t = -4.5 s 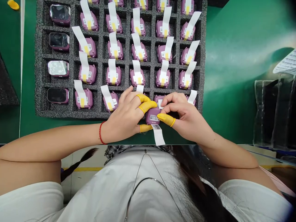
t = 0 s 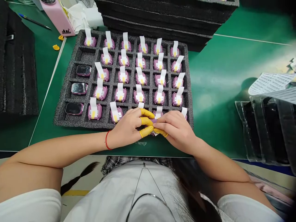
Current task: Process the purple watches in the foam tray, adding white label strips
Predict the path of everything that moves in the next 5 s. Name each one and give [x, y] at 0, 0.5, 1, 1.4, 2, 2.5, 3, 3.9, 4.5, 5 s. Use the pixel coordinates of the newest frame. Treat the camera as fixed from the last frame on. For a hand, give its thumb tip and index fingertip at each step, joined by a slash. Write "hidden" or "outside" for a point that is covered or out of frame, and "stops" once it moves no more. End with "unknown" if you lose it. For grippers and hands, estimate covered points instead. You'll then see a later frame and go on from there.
purple watch with white strip: [154, 123] [154, 123] [153, 124] [151, 127] [152, 127] [152, 127] [152, 127] [152, 127] [109, 63] [83, 56]
left hand: [152, 126]/[153, 128] [152, 126]/[153, 127] [150, 128]/[152, 128] [151, 134]/[153, 122] [153, 131]/[157, 117] [154, 131]/[156, 118] [154, 131]/[157, 118] [150, 133]/[155, 116] [109, 69]/[112, 59] [82, 66]/[86, 58]
right hand: [156, 126]/[154, 127] [157, 127]/[154, 128] [167, 124]/[170, 125] [163, 121]/[167, 123] [156, 125]/[158, 128] [156, 125]/[157, 129] [156, 124]/[158, 128] [157, 117]/[159, 125] [164, 114]/[162, 121] [162, 115]/[160, 121]

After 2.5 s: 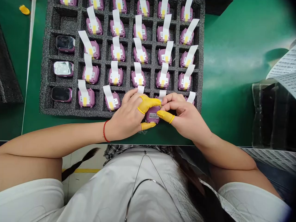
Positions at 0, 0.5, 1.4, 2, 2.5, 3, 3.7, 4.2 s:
purple watch with white strip: [153, 115] [153, 115] [153, 114] [92, 25] [59, 21] [61, 21] [63, 21] [63, 21]
purple watch with white strip: [65, 43] [65, 43] [65, 43] [65, 43] [65, 43] [88, 40] [147, 114] [147, 115]
left hand: [155, 119]/[158, 105] [155, 119]/[159, 104] [151, 121]/[156, 102] [94, 35]/[96, 20] [62, 37]/[66, 26] [95, 62]/[94, 41] [148, 116]/[152, 109] [147, 117]/[153, 107]
right hand: [158, 113]/[159, 117] [158, 112]/[160, 116] [159, 103]/[161, 113] [168, 99]/[165, 108] [165, 101]/[163, 108] [164, 99]/[161, 102] [149, 120]/[149, 119] [152, 118]/[147, 116]

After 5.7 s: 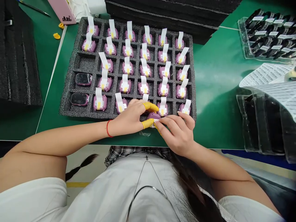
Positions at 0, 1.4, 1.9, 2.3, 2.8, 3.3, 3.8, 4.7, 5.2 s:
left hand: [154, 120]/[157, 112] [152, 116]/[151, 110] [153, 120]/[149, 119] [153, 123]/[153, 108] [154, 121]/[151, 108] stops
right hand: [158, 123]/[157, 126] [161, 106]/[163, 110] [162, 106]/[164, 110] [155, 113]/[158, 117] [155, 114]/[157, 118] stops

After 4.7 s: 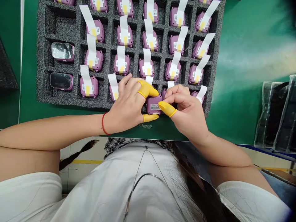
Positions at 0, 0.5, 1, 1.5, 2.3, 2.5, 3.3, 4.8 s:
purple watch with white strip: [154, 105] [154, 105] [155, 105] [154, 104] [143, 92] outside [58, 22] [58, 22]
purple watch with white strip: [62, 51] [62, 51] [62, 51] [62, 51] [62, 51] [62, 51] [57, 41] [159, 101]
left hand: [158, 113]/[154, 95] [159, 113]/[154, 96] [157, 112]/[156, 95] [154, 113]/[159, 93] [140, 88]/[150, 80] [55, 0]/[63, 1] [70, 50]/[71, 39] [158, 109]/[159, 109]
right hand: [160, 104]/[161, 109] [159, 104]/[159, 109] [154, 103]/[159, 98] [170, 93]/[163, 101] [175, 91]/[168, 93] [175, 91]/[168, 93] [171, 93]/[166, 95] [160, 110]/[157, 106]

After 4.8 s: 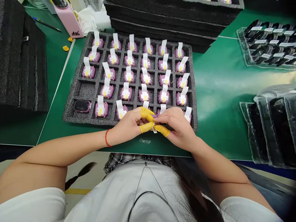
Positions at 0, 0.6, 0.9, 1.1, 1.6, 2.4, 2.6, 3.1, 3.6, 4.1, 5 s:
purple watch with white strip: [154, 119] [155, 120] [155, 119] [155, 119] [155, 119] [155, 119] [155, 119] [155, 122] [154, 124] stops
left hand: [154, 125]/[155, 125] [154, 125]/[153, 126] [154, 126]/[153, 126] [154, 126]/[153, 126] [154, 126]/[153, 126] [153, 125]/[152, 125] [154, 125]/[153, 125] [151, 126]/[153, 128] [150, 131]/[159, 115] [152, 132]/[158, 115] [154, 131]/[159, 115]
right hand: [156, 126]/[153, 123] [161, 124]/[157, 129] [159, 127]/[155, 130] [159, 126]/[156, 131] [160, 125]/[155, 130] [159, 126]/[158, 131] [158, 126]/[157, 130] [168, 117]/[172, 118] [161, 118]/[164, 122] [158, 124]/[160, 128] [158, 124]/[160, 128]

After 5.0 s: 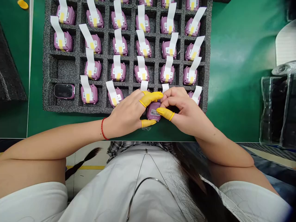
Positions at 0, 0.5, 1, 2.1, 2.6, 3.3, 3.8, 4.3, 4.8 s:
purple watch with white strip: [154, 112] [154, 111] [154, 111] [62, 70] stops
purple watch with white strip: [64, 91] [64, 91] [64, 91] [64, 91] [61, 85] [153, 105] [156, 107] [158, 102] [157, 104]
left hand: [154, 117]/[160, 98] [154, 117]/[160, 98] [146, 122]/[159, 99] [66, 91]/[65, 73] [69, 87]/[69, 68] [152, 109]/[158, 104] [157, 111]/[158, 109] [155, 109]/[154, 109] [155, 112]/[162, 111]
right hand: [159, 109]/[161, 114] [158, 108]/[161, 114] [151, 109]/[157, 106] [168, 99]/[164, 96] [164, 100]/[160, 101] [163, 109]/[161, 117] [161, 110]/[160, 111] [164, 112]/[158, 116] [177, 95]/[180, 99]

